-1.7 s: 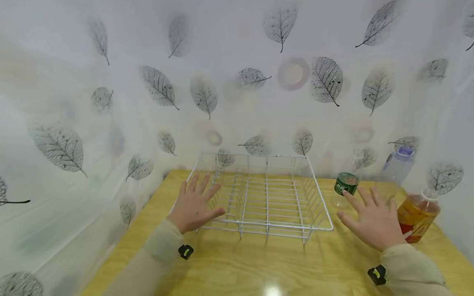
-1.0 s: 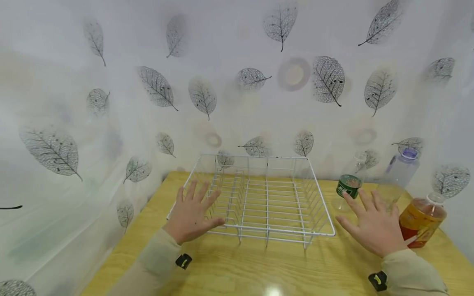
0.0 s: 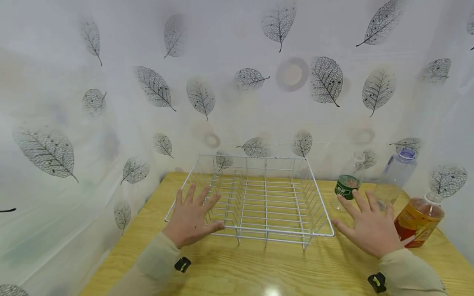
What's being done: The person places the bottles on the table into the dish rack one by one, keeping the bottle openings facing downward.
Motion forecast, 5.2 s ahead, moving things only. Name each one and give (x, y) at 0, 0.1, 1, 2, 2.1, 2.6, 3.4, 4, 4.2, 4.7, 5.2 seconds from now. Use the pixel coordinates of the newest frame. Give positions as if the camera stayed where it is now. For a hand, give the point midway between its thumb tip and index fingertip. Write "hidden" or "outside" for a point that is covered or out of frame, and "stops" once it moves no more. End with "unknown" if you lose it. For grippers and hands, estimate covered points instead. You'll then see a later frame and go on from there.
clear water bottle with green label: (347, 185) (347, 185) (347, 185) (347, 185) (347, 185) (340, 175) (280, 193) (271, 200) (270, 199) (272, 190) (282, 198)
left hand: (222, 209) (222, 209) (221, 209) (224, 208) (224, 208) (224, 203) (267, 200) (271, 201) (271, 201) (273, 193) (282, 201)

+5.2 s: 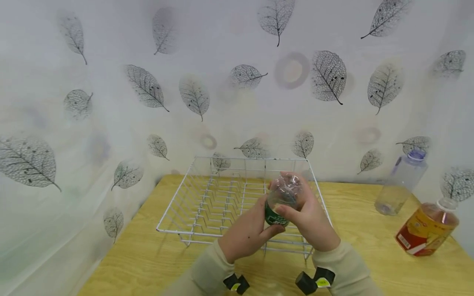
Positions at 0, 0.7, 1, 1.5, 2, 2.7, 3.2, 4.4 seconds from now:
clear water bottle with green label: (280, 206) (290, 205) (294, 204) (296, 202) (293, 199) (267, 155) (255, 156) (253, 157)
left hand: (281, 209) (248, 199) (211, 193) (172, 192) (176, 200) stops
right hand: (279, 190) (287, 185) (293, 181) (300, 176) (298, 173) (270, 129) (259, 136) (265, 140)

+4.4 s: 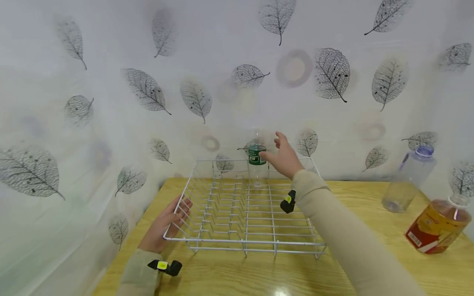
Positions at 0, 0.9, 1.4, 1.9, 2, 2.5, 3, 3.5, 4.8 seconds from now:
tea bottle with red and orange label: (438, 226) (438, 226) (438, 226) (438, 226) (438, 226) (437, 226) (438, 227) (417, 212) (288, 205)
left hand: (181, 204) (182, 204) (182, 204) (182, 204) (181, 204) (181, 203) (180, 204) (181, 204) (243, 199)
right hand: (269, 141) (327, 149) (433, 176) unknown

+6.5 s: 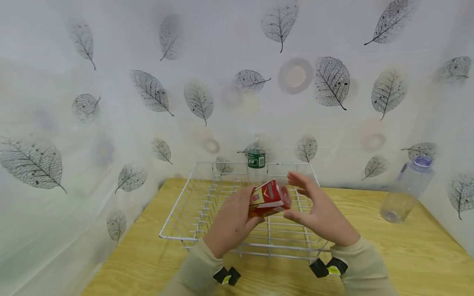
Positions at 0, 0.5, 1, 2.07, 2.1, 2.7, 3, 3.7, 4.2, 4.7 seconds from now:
tea bottle with red and orange label: (263, 201) (273, 202) (280, 211) (297, 206) (298, 206) (302, 204) (302, 204) (300, 192) (296, 167) (289, 165)
left hand: (261, 203) (271, 201) (279, 210) (224, 206) (221, 206) (180, 201) (182, 203) stops
right hand: (286, 193) (285, 188) (275, 197) (292, 190) (293, 189) (298, 186) (300, 185) (303, 175) (301, 154) (292, 150)

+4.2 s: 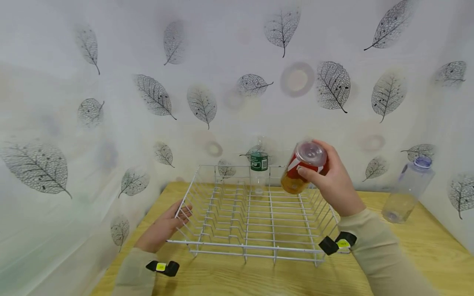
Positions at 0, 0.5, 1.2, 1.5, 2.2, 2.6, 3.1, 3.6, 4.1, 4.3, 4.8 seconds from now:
tea bottle with red and orange label: (302, 169) (293, 167) (282, 172) (280, 172) stops
right hand: (306, 156) (295, 152) (286, 155) (284, 154) (284, 160) (289, 154) (310, 147) (344, 148) (413, 166) (433, 180) (418, 203)

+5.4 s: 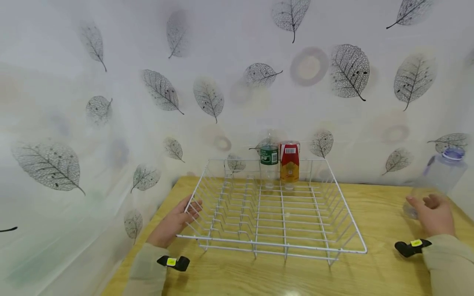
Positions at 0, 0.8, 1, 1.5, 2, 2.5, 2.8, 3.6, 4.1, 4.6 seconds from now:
translucent purple bottle: (435, 184) (425, 190) (418, 192) (380, 179) (338, 166) (281, 204) (270, 211) (265, 216) (278, 199) (286, 207)
left hand: (194, 205) (193, 205) (193, 205) (192, 202) (194, 194) (235, 200) (260, 207) (275, 215) (272, 203) (284, 210)
right hand: (426, 197) (410, 203) (404, 204) (376, 194) (352, 186) (305, 208) (291, 213) (284, 215) (302, 187) (283, 196)

